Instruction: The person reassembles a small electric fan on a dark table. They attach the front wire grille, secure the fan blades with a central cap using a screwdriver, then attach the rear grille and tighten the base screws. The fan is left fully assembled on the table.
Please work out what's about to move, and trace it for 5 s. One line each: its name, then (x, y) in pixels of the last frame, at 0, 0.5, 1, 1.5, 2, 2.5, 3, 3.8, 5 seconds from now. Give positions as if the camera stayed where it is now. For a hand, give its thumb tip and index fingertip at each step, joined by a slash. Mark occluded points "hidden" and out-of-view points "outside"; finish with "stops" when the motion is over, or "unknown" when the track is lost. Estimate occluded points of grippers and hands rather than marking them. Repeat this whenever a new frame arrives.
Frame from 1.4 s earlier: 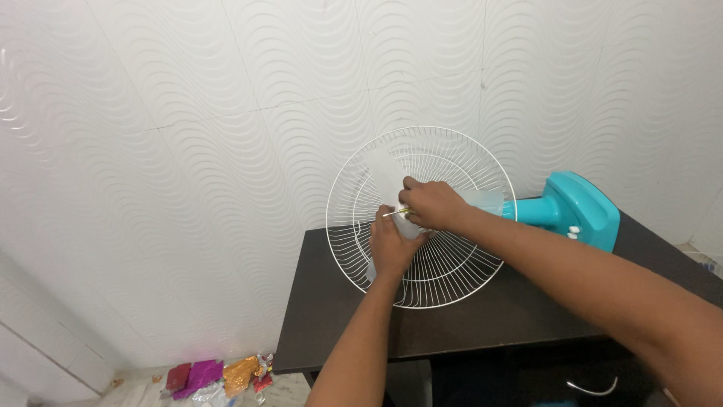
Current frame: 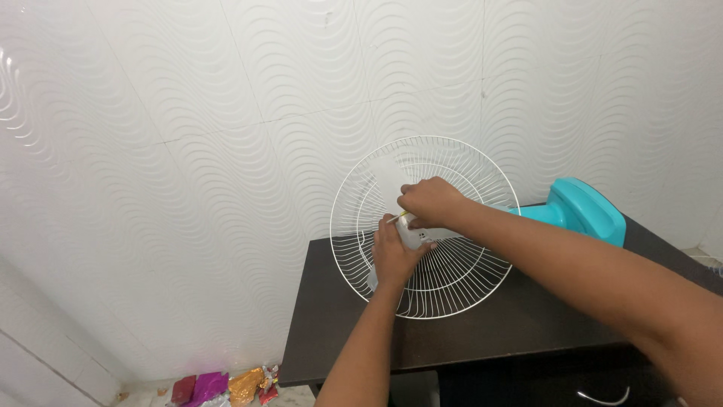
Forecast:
small yellow screwdriver: (402, 215) (403, 224) (406, 221) (407, 217) (427, 210) hidden hidden (581, 169) hidden
left hand: (437, 244)/(395, 217) (434, 245)/(398, 219) (435, 247)/(397, 217) (433, 250)/(398, 219) (435, 252)/(396, 215) (349, 246)/(312, 242) (347, 268)/(363, 263) (344, 289)/(357, 283) (391, 235)/(360, 248)
right hand: (418, 225)/(415, 210) (417, 221)/(411, 212) (418, 225)/(418, 211) (416, 230)/(419, 212) (422, 217)/(419, 202) (598, 276)/(659, 243) (576, 243)/(606, 213) (555, 200)/(568, 170) (563, 187)/(573, 156)

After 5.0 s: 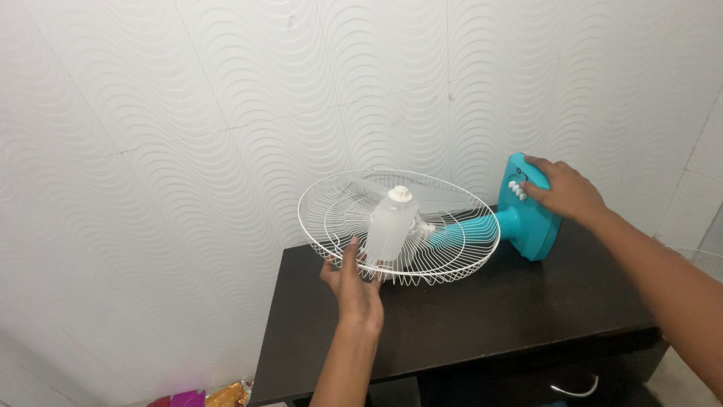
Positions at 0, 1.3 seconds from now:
left hand: (357, 242)/(330, 257) (337, 239)/(311, 247)
right hand: (521, 187)/(529, 157) (541, 174)/(567, 148)

